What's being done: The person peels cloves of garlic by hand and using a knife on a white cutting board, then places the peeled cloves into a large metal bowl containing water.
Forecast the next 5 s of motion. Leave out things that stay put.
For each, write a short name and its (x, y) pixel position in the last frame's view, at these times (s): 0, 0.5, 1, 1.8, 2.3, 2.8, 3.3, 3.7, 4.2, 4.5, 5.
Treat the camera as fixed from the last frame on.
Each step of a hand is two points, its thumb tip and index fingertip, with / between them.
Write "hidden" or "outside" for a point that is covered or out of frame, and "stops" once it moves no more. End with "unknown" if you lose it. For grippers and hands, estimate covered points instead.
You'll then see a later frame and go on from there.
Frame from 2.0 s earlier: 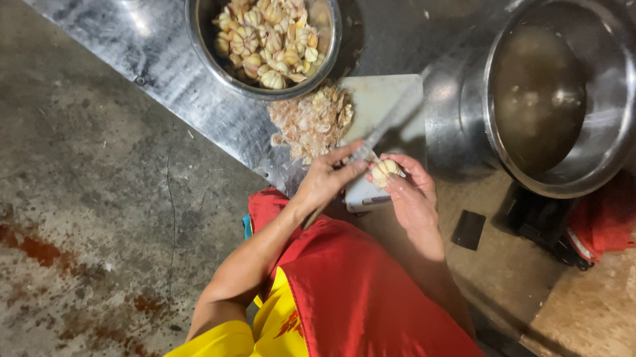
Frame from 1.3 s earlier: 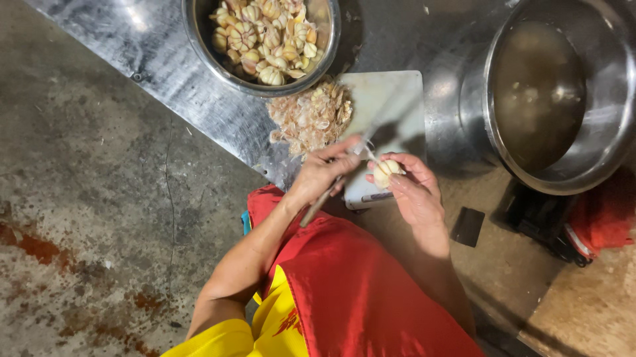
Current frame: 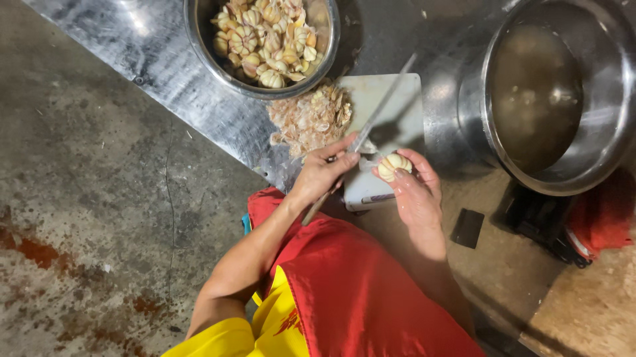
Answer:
kitchen knife: (360, 141) (401, 171) (343, 137) (325, 152) (315, 161) (327, 163) (349, 203) (342, 188) (329, 159) (343, 164) (361, 173)
garlic bulb: (394, 167) (391, 162) (395, 160) (382, 144) hidden hidden hidden hidden hidden hidden hidden
small garlic piece: hidden hidden hidden hidden hidden hidden hidden (505, 115) (547, 124) hidden hidden
left hand: (357, 158)/(356, 136) (372, 198)/(382, 166) (342, 144)/(344, 128) (322, 156)/(323, 135) (318, 170)/(324, 170) (322, 185)/(326, 173) (335, 214)/(346, 203) (321, 209)/(332, 198) (313, 179)/(318, 167) (326, 183)/(331, 169) (346, 189)/(348, 187)
right hand: (399, 171)/(401, 153) (396, 178)/(397, 151) (400, 168)/(402, 148) (385, 143)/(388, 135) (413, 76)/(420, 66) (476, 152)/(477, 147) (479, 135)/(484, 127) (500, 132)/(516, 109) (565, 124)/(567, 127) (409, 93)/(419, 80) (482, 127)/(485, 115)

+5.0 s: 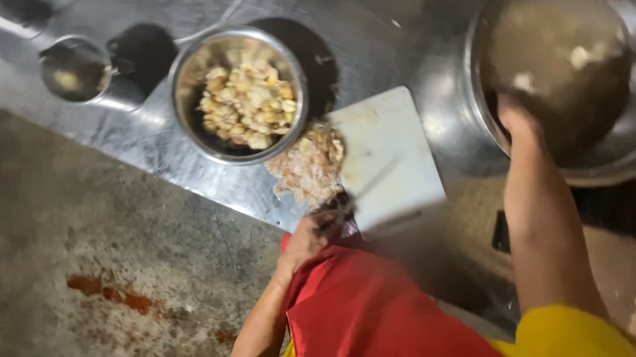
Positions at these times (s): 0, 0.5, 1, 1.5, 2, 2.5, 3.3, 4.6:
kitchen knife: (350, 202) (310, 184) (339, 173) (344, 166) (346, 160) (355, 149) (337, 188) (352, 165)
garlic bulb: hidden (485, 89) (370, 152) (359, 144) (353, 141) (354, 139) (366, 153) (366, 150)
left hand: (337, 225)/(341, 219) (307, 204)/(308, 195) (331, 202)/(328, 185) (330, 203)/(327, 185) (331, 194)/(330, 185) (340, 177)/(340, 174) (322, 213)/(320, 203) (339, 190)/(339, 191)
right hand: (490, 96)/(492, 79) (474, 101)/(494, 71) (367, 166)/(373, 143) (362, 152)/(366, 137) (354, 151)/(360, 135) (356, 148)/(360, 134) (369, 152)/(373, 139) (366, 154)/(370, 146)

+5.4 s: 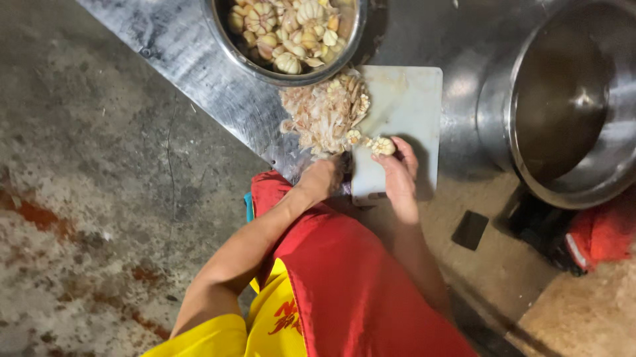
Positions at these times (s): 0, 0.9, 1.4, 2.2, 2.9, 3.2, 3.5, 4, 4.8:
kitchen knife: hidden (360, 164) (404, 180) (400, 173) (376, 161) (402, 174) (381, 163) (406, 182) (363, 159)
garlic bulb: (383, 147) (396, 178) (394, 179) (391, 182) (389, 176) (389, 176) (389, 175) (391, 174) (395, 172)
left hand: (335, 174)/(335, 166) (368, 160)/(371, 143) (384, 200)/(389, 167) (381, 194)/(389, 168) (374, 175)/(375, 151) (381, 195)/(384, 163) (376, 181)/(380, 159) (384, 205)/(391, 166) (363, 166)/(369, 147)
right hand: (380, 159)/(393, 141) (405, 186)/(399, 163) (393, 187)/(397, 163) (393, 184)/(395, 158) (389, 181)/(391, 164) (393, 179)/(395, 157) (392, 179)/(397, 161) (391, 180)/(397, 158) (398, 177)/(402, 156)

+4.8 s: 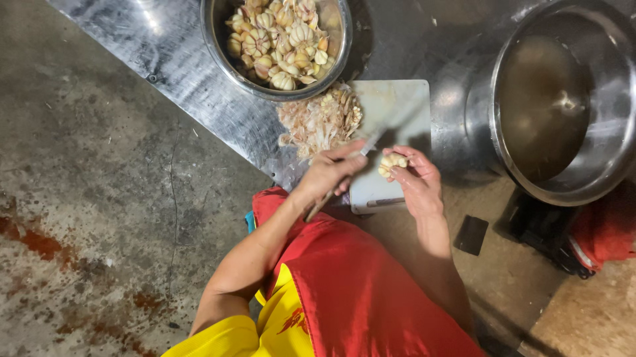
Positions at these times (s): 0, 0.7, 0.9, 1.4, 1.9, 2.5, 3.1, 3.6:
kitchen knife: (362, 154) (365, 157) (366, 154) (370, 166) (339, 154) (321, 154) (355, 175) (329, 191)
garlic bulb: (393, 166) (387, 165) (389, 167) (389, 171) (387, 146) hidden hidden hidden
left hand: (361, 160)/(366, 143) (364, 159)/(374, 147) (366, 163)/(367, 142) (370, 169)/(378, 158) (345, 150)/(346, 149) (325, 163)/(330, 158) (342, 198)/(349, 186) (322, 208)/(332, 190)
right hand: (396, 170)/(398, 150) (393, 172)/(394, 154) (392, 172)/(394, 151) (387, 176)/(390, 156) (394, 147)/(389, 127) (492, 123)/(513, 111) (487, 155)/(492, 141) (507, 148)/(510, 132)

